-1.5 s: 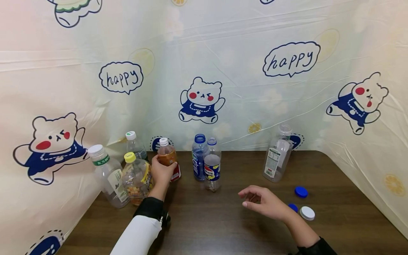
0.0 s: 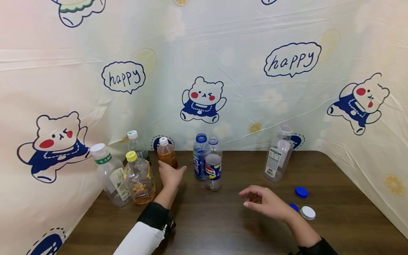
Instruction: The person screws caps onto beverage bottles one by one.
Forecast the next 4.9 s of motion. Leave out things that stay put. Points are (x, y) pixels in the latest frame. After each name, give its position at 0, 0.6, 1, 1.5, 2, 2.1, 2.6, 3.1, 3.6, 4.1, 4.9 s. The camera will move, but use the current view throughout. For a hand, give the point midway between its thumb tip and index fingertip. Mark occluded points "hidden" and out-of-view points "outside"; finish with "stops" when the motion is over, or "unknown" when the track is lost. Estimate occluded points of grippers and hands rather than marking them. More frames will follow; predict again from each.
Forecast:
wide-mouth blue drink bottle: (200, 156) (200, 156) (200, 156) (200, 156) (200, 156) (200, 156) (196, 157) (191, 165) (200, 177) (212, 188) (225, 202)
left hand: (168, 164) (188, 166) (194, 160) (199, 157) (200, 157) (200, 157) (194, 157) (189, 165) (199, 177) (211, 187) (224, 199)

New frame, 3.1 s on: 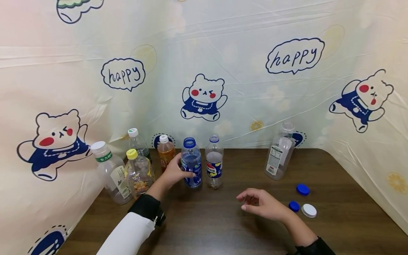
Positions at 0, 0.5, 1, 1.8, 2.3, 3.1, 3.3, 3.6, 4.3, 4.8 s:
wide-mouth blue drink bottle: (192, 164) (201, 175) (213, 187) (226, 201) stops
large blue bottle cap: (303, 190) (303, 190) (303, 190) (303, 190) (303, 190) (303, 190) (303, 190) (302, 190) (301, 188) (293, 185)
left hand: (190, 163) (199, 175) (212, 185) (225, 198) stops
right hand: (239, 205) (240, 206) (241, 206) (244, 205) (268, 192) (294, 182) (297, 185) (299, 189) (299, 190) (291, 189)

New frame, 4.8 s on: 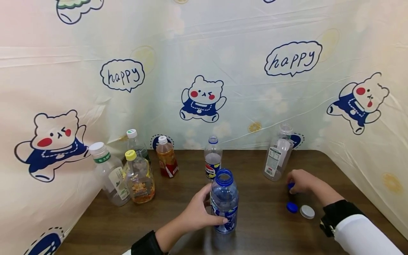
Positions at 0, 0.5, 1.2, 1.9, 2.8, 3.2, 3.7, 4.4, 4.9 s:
large blue bottle cap: (291, 186) (275, 179) (256, 169) (233, 173) (230, 175) (230, 176) (231, 175) (233, 177) (232, 178)
right hand: (289, 190) (272, 185) (251, 176) (227, 180) (223, 182) (223, 184) (222, 182) (229, 184) (223, 182)

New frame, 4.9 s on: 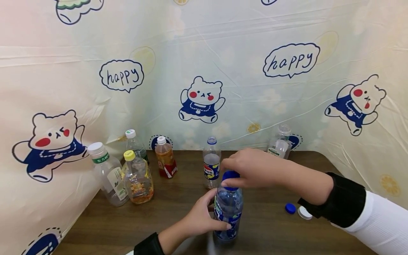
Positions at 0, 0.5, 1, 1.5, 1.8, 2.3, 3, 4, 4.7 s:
wide-mouth blue drink bottle: (228, 208) (228, 209) (230, 212) (228, 210) (226, 210) (225, 209) (224, 209) (213, 204) (171, 173)
large blue bottle cap: (231, 178) (231, 180) (230, 177) (231, 176) (228, 177) (227, 176) (225, 177) (212, 175) (165, 151)
left hand: (227, 206) (227, 207) (231, 209) (228, 206) (226, 205) (225, 205) (224, 205) (212, 203) (171, 174)
right hand: (221, 182) (224, 189) (224, 181) (223, 180) (229, 175) (239, 176) (242, 189) (244, 197) (244, 198)

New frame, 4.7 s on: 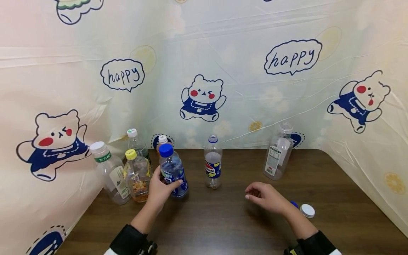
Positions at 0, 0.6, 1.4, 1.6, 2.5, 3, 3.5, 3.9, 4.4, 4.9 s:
wide-mouth blue drink bottle: (173, 172) (166, 165) (164, 160) stops
large blue bottle cap: (166, 149) (160, 146) (159, 140) stops
clear Pepsi bottle: (213, 163) (213, 163) (213, 163) (213, 163) (213, 163) (213, 163) (213, 162) (213, 161) (213, 164) (211, 174)
left hand: (172, 173) (162, 167) (161, 163) (161, 165) (189, 176) (206, 166) (213, 165) (215, 166) (216, 167) (215, 177)

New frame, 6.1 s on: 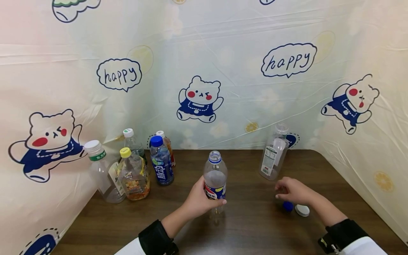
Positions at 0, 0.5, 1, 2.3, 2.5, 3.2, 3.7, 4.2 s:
clear Pepsi bottle: (215, 186) (214, 185) (215, 185) (221, 186) (221, 186) (222, 187) (223, 189) (223, 190)
small blue bottle cap: (288, 206) (282, 202) (273, 189) (223, 153) (224, 153) (224, 156) (226, 157) (225, 159)
left hand: (220, 188) (219, 187) (220, 188) (225, 189) (226, 189) (227, 190) (228, 191) (228, 194)
right hand: (275, 197) (280, 207) (268, 195) (219, 160) stops

